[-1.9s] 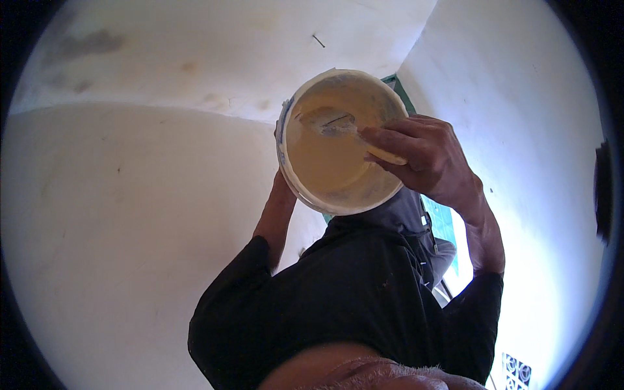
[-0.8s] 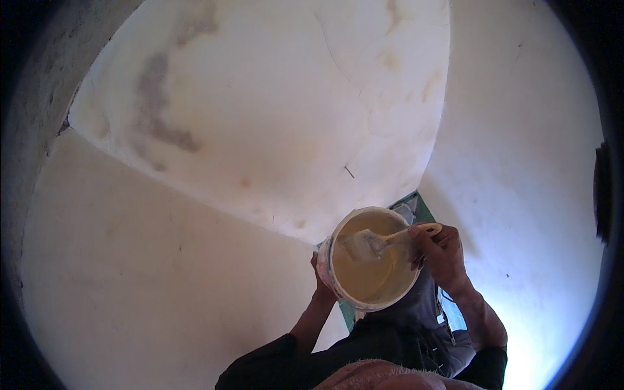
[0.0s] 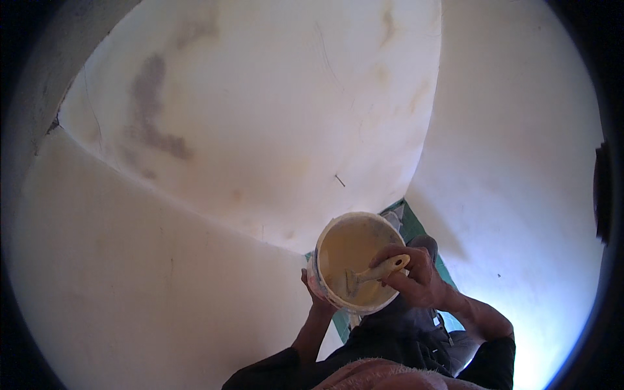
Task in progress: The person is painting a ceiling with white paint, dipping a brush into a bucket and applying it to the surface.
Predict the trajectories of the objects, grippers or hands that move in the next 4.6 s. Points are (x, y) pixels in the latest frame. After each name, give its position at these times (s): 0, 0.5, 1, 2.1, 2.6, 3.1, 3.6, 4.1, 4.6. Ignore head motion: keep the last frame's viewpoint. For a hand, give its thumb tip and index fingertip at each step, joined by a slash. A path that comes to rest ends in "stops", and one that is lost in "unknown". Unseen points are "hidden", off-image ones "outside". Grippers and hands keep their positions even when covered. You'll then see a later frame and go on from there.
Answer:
white plastic paint bucket: (357, 263) (357, 264) (340, 253) (337, 237) stops
paintbrush with yellow handle: (372, 274) (356, 279) (360, 235) (329, 140) outside outside outside outside (114, 43)
left hand: (302, 269)/(327, 250) (297, 273)/(325, 252) (288, 274)/(309, 250) (289, 271)/(305, 241) unknown
right hand: (389, 274)/(377, 265) (373, 291)/(362, 273) (396, 234)/(395, 215) (388, 128)/(369, 117) outside outside outside outside (110, 54)/(117, 47)

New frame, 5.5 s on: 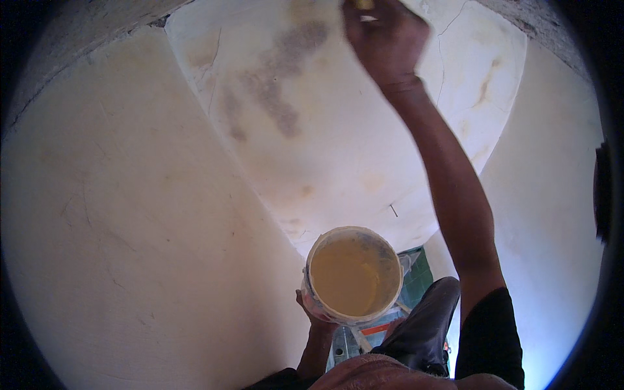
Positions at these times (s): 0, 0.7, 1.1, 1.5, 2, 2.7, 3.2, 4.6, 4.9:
white plastic paint bucket: hidden (347, 278) (355, 284) (367, 305) (368, 304) (364, 293) (369, 291) (366, 280) (380, 279)
paintbrush with yellow handle: (365, 5) (481, 19) (479, 190) (385, 285) (373, 292) (389, 321) (391, 283) (382, 92) (215, 12)
right hand: outside (467, 3)/(463, 4) (536, 200)/(525, 183) (392, 305)/(384, 286) (378, 303)/(376, 287) (391, 321)/(397, 313) (393, 316)/(397, 295) (466, 108)/(426, 96) outside/(238, 5)

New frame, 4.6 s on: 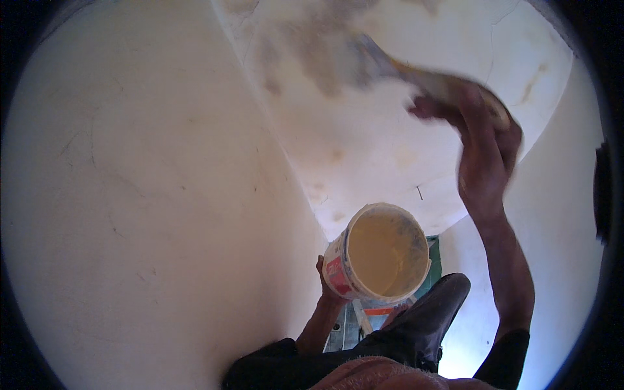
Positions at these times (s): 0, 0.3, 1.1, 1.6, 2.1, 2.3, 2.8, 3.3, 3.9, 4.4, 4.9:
white plastic paint bucket: (378, 253) (391, 255) (377, 257) (372, 259) (375, 259) (372, 259) (374, 260) (372, 260) (370, 260) hidden hidden
paintbrush with yellow handle: (402, 71) outside (413, 1) outside outside (249, 3) (502, 30) (268, 6) outside outside hidden
right hand: (471, 90)/(439, 79) outside outside outside outside (243, 9)/(254, 5) (505, 23)/(496, 20) (259, 18)/(273, 13) (516, 12)/(508, 17) outside (557, 51)/(545, 51)

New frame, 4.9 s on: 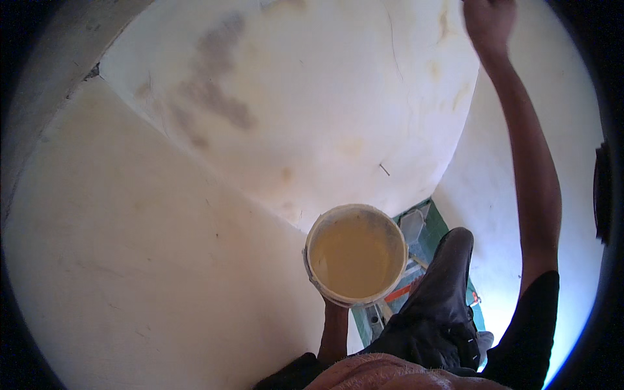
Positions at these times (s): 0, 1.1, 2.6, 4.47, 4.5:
paintbrush with yellow handle: hidden (354, 270) (420, 265) (374, 251) (375, 248)
right hand: outside (363, 290)/(358, 273) (415, 279)/(431, 266) (388, 277)/(382, 245) (390, 277)/(383, 244)

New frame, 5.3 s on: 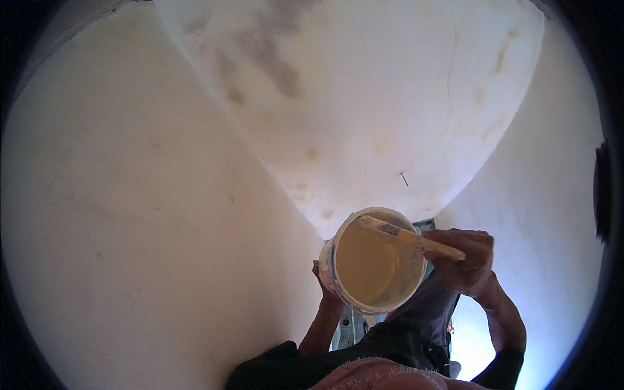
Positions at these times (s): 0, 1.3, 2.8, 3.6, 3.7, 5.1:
paintbrush with yellow handle: (408, 237) (478, 12) (178, 3) (424, 4) outside (406, 261)
right hand: (434, 248)/(432, 233) (482, 18)/(480, 14) (171, 14)/(188, 9) outside (278, 5)/outside (412, 282)/(413, 265)

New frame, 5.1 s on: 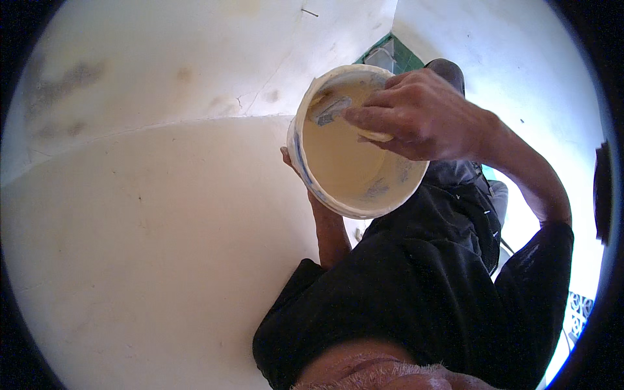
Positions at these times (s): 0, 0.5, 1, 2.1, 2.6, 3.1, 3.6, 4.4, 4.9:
white plastic paint bucket: hidden hidden (350, 132) (353, 119) (349, 122) (347, 124) (344, 125) stops
paintbrush with yellow handle: (345, 117) (326, 150) (361, 159) (394, 83) (364, 145) (375, 104) (355, 125) (370, 128) hidden
right hand: (373, 139)/(358, 117) (341, 163)/(329, 143) (367, 140)/(365, 141) (372, 99)/(396, 82) (388, 147)/(373, 128) (421, 140)/(408, 107) (386, 135)/(365, 109) (420, 131)/(407, 107) unknown

